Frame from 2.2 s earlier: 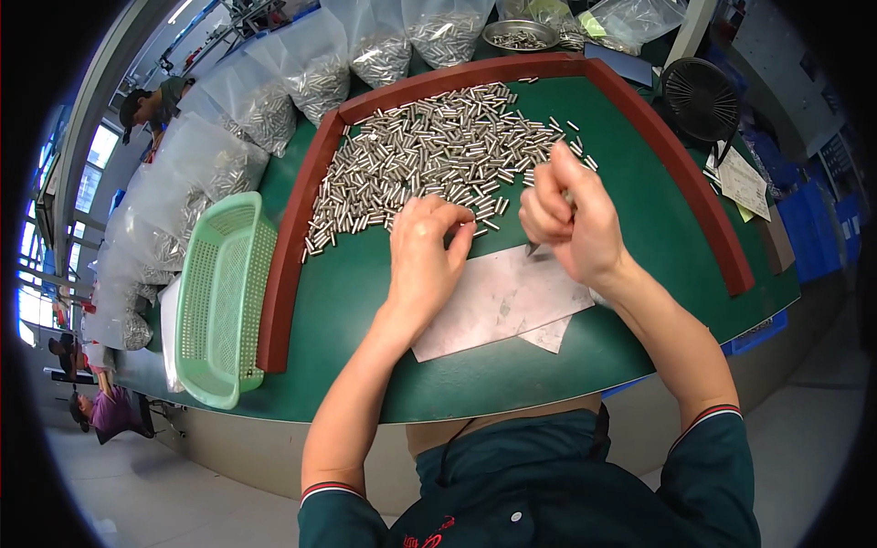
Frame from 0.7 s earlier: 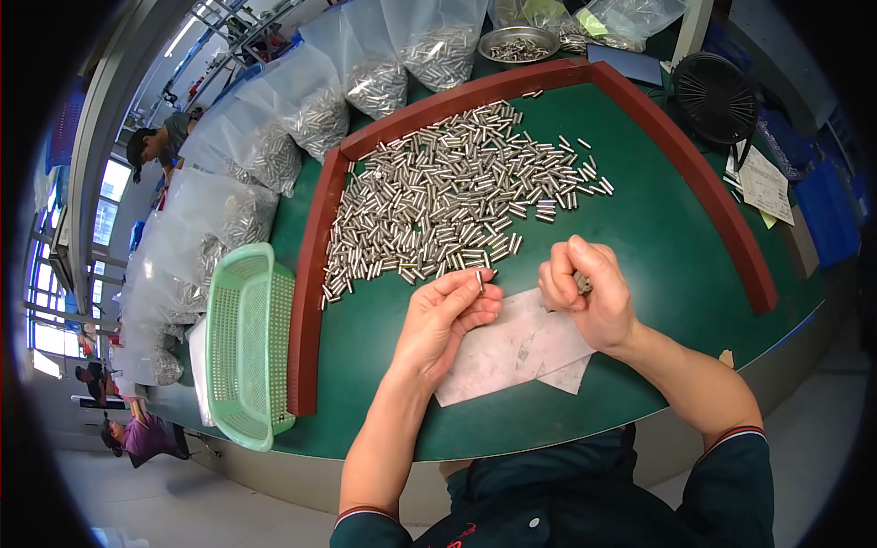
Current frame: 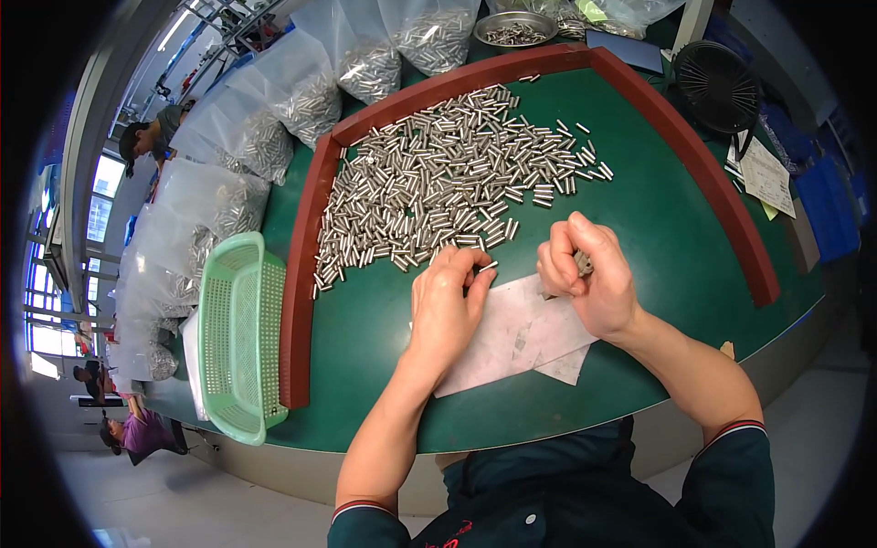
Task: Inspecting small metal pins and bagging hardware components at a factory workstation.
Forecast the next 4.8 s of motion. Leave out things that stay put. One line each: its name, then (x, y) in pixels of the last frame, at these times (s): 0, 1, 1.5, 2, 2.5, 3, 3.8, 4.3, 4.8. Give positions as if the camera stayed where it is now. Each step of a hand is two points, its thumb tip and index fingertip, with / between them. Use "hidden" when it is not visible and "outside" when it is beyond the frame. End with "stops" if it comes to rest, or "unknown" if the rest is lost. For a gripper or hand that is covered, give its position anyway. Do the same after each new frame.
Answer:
metal deburring hand tool: (574, 271) (578, 269) (579, 268) (580, 274) (466, 439) (449, 469) (498, 382) (554, 311) (574, 266)
small steel pin: (486, 267) (467, 267) hidden hidden hidden hidden hidden hidden hidden
left hand: (485, 274)/(477, 265) (455, 260)/(474, 263) (501, 295)/(499, 285) (481, 296)/(479, 295) (270, 534)/(276, 528) outside/(296, 544) (225, 408)/(208, 396) (458, 294)/(450, 287) (453, 263)/(465, 253)

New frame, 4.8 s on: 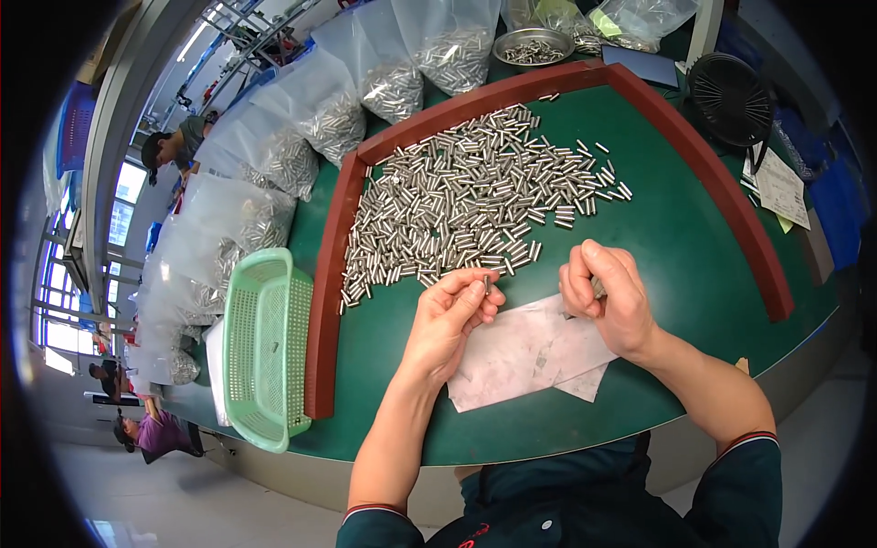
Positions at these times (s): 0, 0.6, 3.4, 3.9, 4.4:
small steel pin: hidden hidden (459, 279) (465, 286) (418, 289)
left hand: (479, 284)/(490, 275) (463, 278)/(484, 273) (454, 286)/(456, 279) (458, 284)/(469, 279) (399, 265)/(421, 271)

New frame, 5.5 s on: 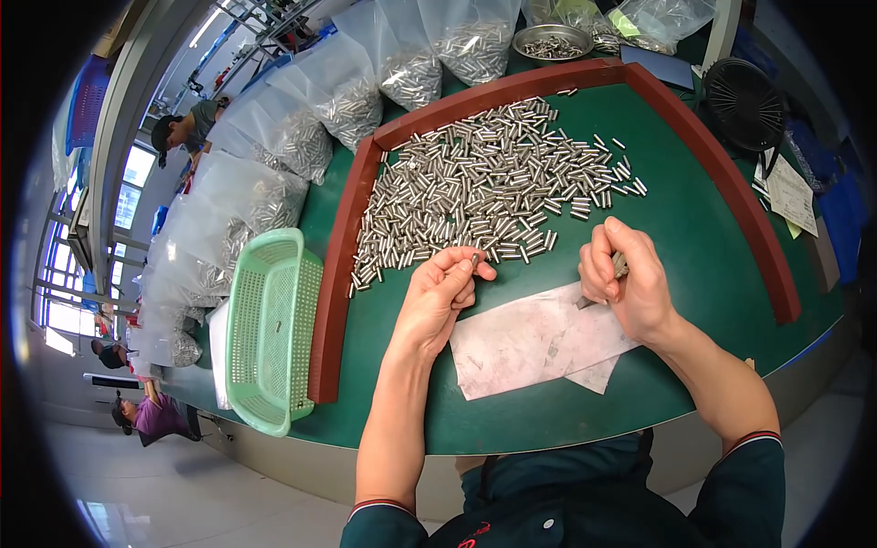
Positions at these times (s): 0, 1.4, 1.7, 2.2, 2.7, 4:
small steel pin: (474, 262) (566, 295) (564, 296) (563, 294) (566, 295) (464, 272)
left hand: (468, 258)/(480, 256) (557, 302)/(548, 303) (555, 301)/(547, 303) (552, 301)/(543, 302) (555, 303)/(546, 303) (451, 266)/(467, 265)

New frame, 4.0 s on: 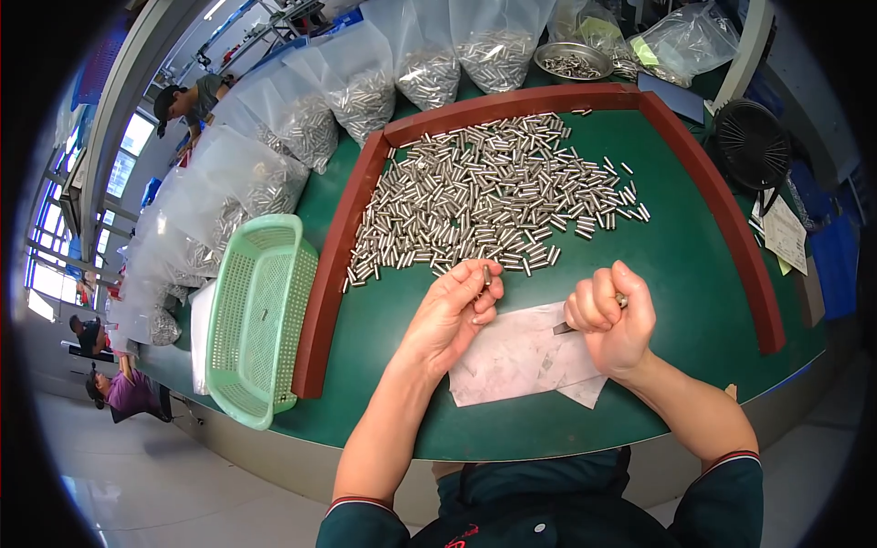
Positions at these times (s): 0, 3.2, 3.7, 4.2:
left hand: (475, 268)/(490, 269) (434, 271)/(433, 274) unknown

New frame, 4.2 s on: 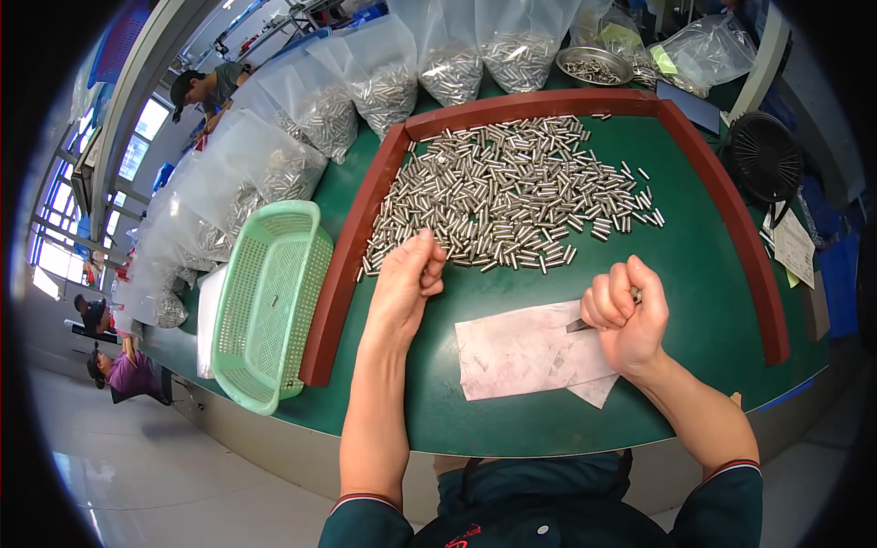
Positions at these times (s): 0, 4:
left hand: (427, 235)/(442, 256) (476, 248)/(476, 254)

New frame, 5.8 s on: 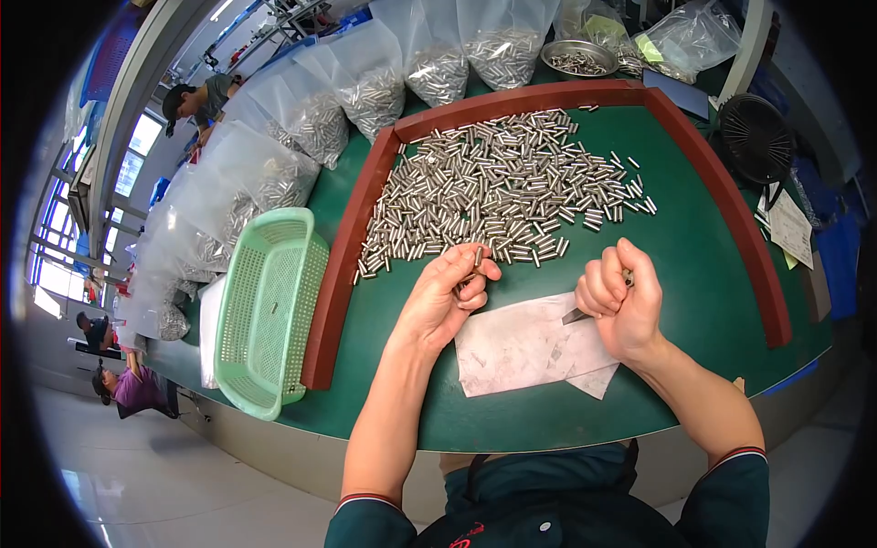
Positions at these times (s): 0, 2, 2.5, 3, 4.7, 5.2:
left hand: (465, 248)/(481, 253) (454, 269)/(453, 260) (465, 258)/(474, 257) (455, 250)/(474, 253) unknown

